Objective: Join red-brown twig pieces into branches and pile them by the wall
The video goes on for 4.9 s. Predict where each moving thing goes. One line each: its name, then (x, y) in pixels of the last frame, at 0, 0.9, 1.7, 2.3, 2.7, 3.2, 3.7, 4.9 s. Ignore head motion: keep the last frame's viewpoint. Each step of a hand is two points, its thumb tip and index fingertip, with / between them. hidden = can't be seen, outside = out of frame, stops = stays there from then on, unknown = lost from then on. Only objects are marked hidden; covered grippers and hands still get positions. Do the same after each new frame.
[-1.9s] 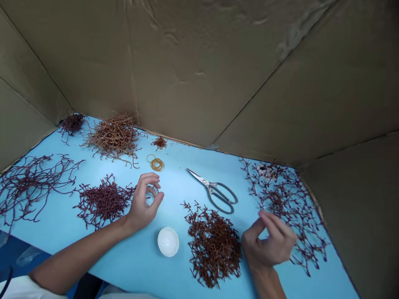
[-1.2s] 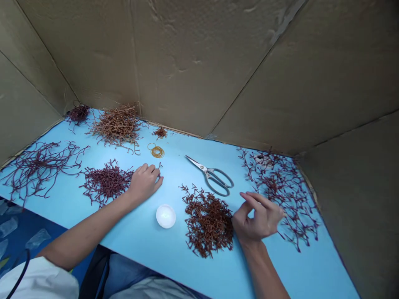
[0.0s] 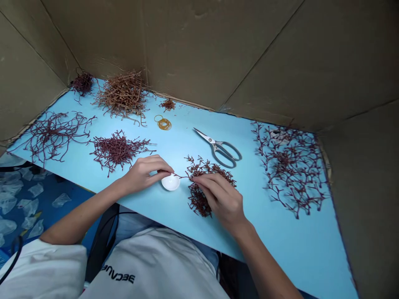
dark red branching twig stem: (181, 176) (170, 180) (170, 178) (163, 177) (165, 178) (157, 175) (157, 176) (176, 174)
left hand: (171, 173)/(175, 174) (155, 183)/(163, 183) (159, 176)/(165, 175) (152, 175)/(156, 176) (153, 176)/(157, 176) (146, 172)/(150, 171) (146, 173)/(150, 173) (163, 173)/(167, 171)
right hand: (201, 183)/(192, 179) (183, 178)/(176, 178) (183, 177)/(180, 178) (170, 174)/(171, 176) (176, 179)/(173, 179) (167, 176)/(169, 176) (169, 175)/(169, 176) (195, 175)/(187, 176)

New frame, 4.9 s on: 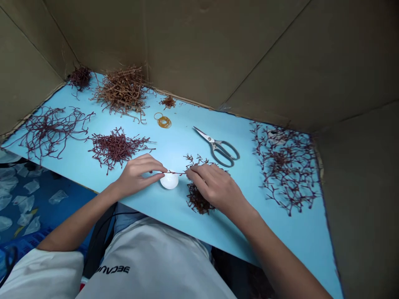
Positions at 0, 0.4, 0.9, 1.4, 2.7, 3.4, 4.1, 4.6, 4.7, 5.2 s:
dark red branching twig stem: (176, 173) (234, 124) (280, 85) (353, 59) (323, 92) (319, 93) (320, 86) (305, 96) (313, 90) (299, 102)
small brown forked twig piece: hidden hidden hidden (223, 133) (332, 117) (331, 114) (309, 109) (304, 117) (308, 115) (290, 132)
left hand: (163, 172)/(167, 170) (187, 156)/(191, 152) (191, 158)/(193, 159) (225, 131)/(221, 132) (340, 125)/(321, 116) (323, 125)/(337, 87) (310, 109)/(308, 94) (321, 119)/(297, 107) (318, 119)/(297, 106) (292, 122)/(248, 83)
right hand: (194, 174)/(186, 175) (237, 138)/(236, 143) (284, 106)/(273, 113) (359, 88)/(336, 95) (332, 127)/(359, 122) (323, 127)/(353, 120) (320, 110)/(325, 114) (316, 116)/(322, 122) (320, 114)/(323, 122) (317, 123)/(326, 117)

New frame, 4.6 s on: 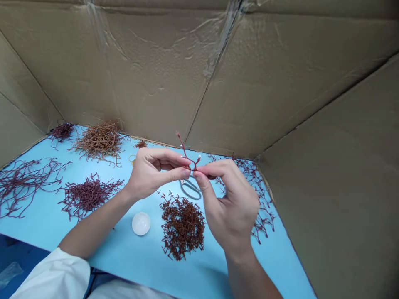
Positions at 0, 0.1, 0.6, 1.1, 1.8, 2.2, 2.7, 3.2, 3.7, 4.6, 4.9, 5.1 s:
dark red branching twig stem: (188, 159) (190, 156) (189, 161) (202, 157) (262, 171) (268, 175) (251, 171) (225, 172) (214, 172) (211, 176) (209, 175) (206, 176)
small brown forked twig piece: (191, 170) (192, 170) (190, 179) (222, 178) (297, 176) (316, 186) (298, 183) (257, 184) (242, 184) (236, 191) (234, 191) (231, 193)
small brown forked twig piece: hidden hidden hidden hidden hidden (168, 166) (195, 181) (207, 178) (206, 180) (207, 187) stops
left hand: (196, 172)/(189, 164) (195, 172)/(188, 163) (188, 173)/(166, 148) (184, 172)/(165, 170) (159, 195)/(160, 193) (169, 166)/(165, 168) (198, 182)/(192, 177) (211, 184)/(199, 181) (212, 181)/(199, 178) (211, 189)/(200, 180) stops
right hand: (197, 169)/(196, 174) (197, 169)/(196, 174) (203, 171)/(198, 171) (209, 164)/(208, 166) (274, 174)/(276, 198) (287, 181)/(280, 207) (270, 179)/(266, 202) (234, 183)/(229, 193) (215, 181)/(221, 191) (217, 186)/(217, 192) (214, 186)/(215, 190) (211, 187)/(211, 192)

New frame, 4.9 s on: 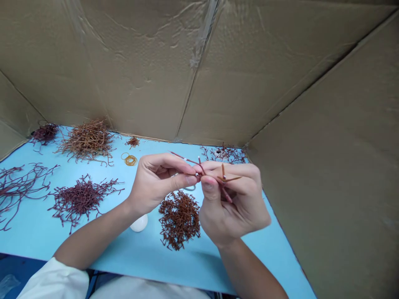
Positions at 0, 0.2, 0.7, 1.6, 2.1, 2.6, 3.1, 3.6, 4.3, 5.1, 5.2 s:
dark red branching twig stem: (199, 165) (197, 166) (192, 166) (209, 157) (202, 199) (189, 206) (176, 200) (171, 195) (170, 196) (177, 190) (176, 191)
small brown forked twig piece: (224, 179) (221, 181) (215, 173) (210, 196) (208, 204) (205, 209) hidden hidden hidden hidden hidden
small brown forked twig piece: hidden hidden hidden hidden hidden (161, 188) (169, 194) (169, 193) (170, 195) (174, 188) (173, 189)
left hand: (201, 179)/(193, 172) (200, 178)/(192, 170) (194, 178)/(193, 172) (194, 178)/(194, 163) (159, 190)/(159, 190) (160, 186)/(159, 188) (171, 192)/(167, 190) (169, 195)/(168, 191) (169, 197)/(170, 192) (169, 186)/(168, 190) (170, 187)/(168, 191)
right hand: (205, 176)/(205, 180) (203, 177)/(202, 182) (195, 173)/(195, 179) (214, 157)/(212, 166) (209, 198)/(211, 202) (191, 203)/(193, 209) (177, 201)/(180, 205) (173, 195)/(174, 200) (173, 195)/(174, 200) (183, 192)/(182, 191) (180, 194)/(179, 193)

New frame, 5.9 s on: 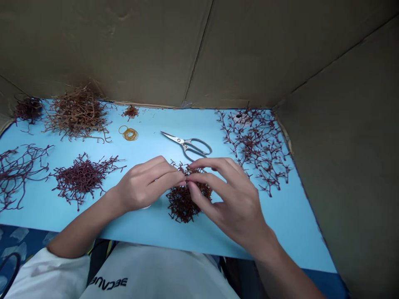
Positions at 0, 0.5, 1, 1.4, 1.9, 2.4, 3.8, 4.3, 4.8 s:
dark red branching twig stem: (186, 180) (193, 172) (200, 164) (205, 143) (208, 152) (209, 150) (204, 146) (202, 149) (234, 153)
small brown forked twig piece: hidden hidden hidden (178, 144) (196, 145) (202, 144) (201, 147) (200, 150) hidden
left hand: (178, 182)/(185, 185) (184, 183)/(190, 184) (164, 165)/(166, 168) (181, 146)/(176, 146) (197, 147)/(196, 140) (201, 153)/(207, 141) (199, 149)/(207, 149) (199, 149)/(208, 151) (202, 159)/(201, 153)
right hand: (190, 181)/(186, 182) (184, 179)/(182, 183) (204, 162)/(205, 169) (209, 144)/(217, 154) (214, 150)/(222, 162) (219, 152)/(224, 166) (215, 145)/(212, 154) (210, 146)/(206, 153) (248, 149)/(244, 158)

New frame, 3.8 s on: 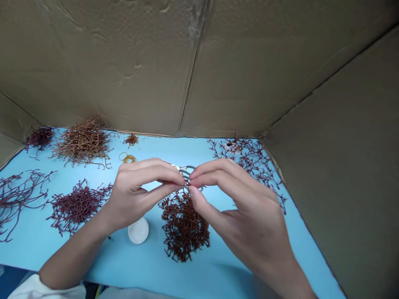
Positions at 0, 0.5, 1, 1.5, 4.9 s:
dark red branching twig stem: (186, 184) (185, 186) (215, 188) (221, 166) hidden
left hand: (183, 185)/(188, 187) (183, 185)/(189, 188) (187, 194)/(187, 188) (178, 172)/(169, 191) outside/(59, 159)
right hand: (196, 182)/(193, 191) (192, 182)/(188, 190) (226, 185)/(223, 193) (216, 165)/(220, 164) unknown

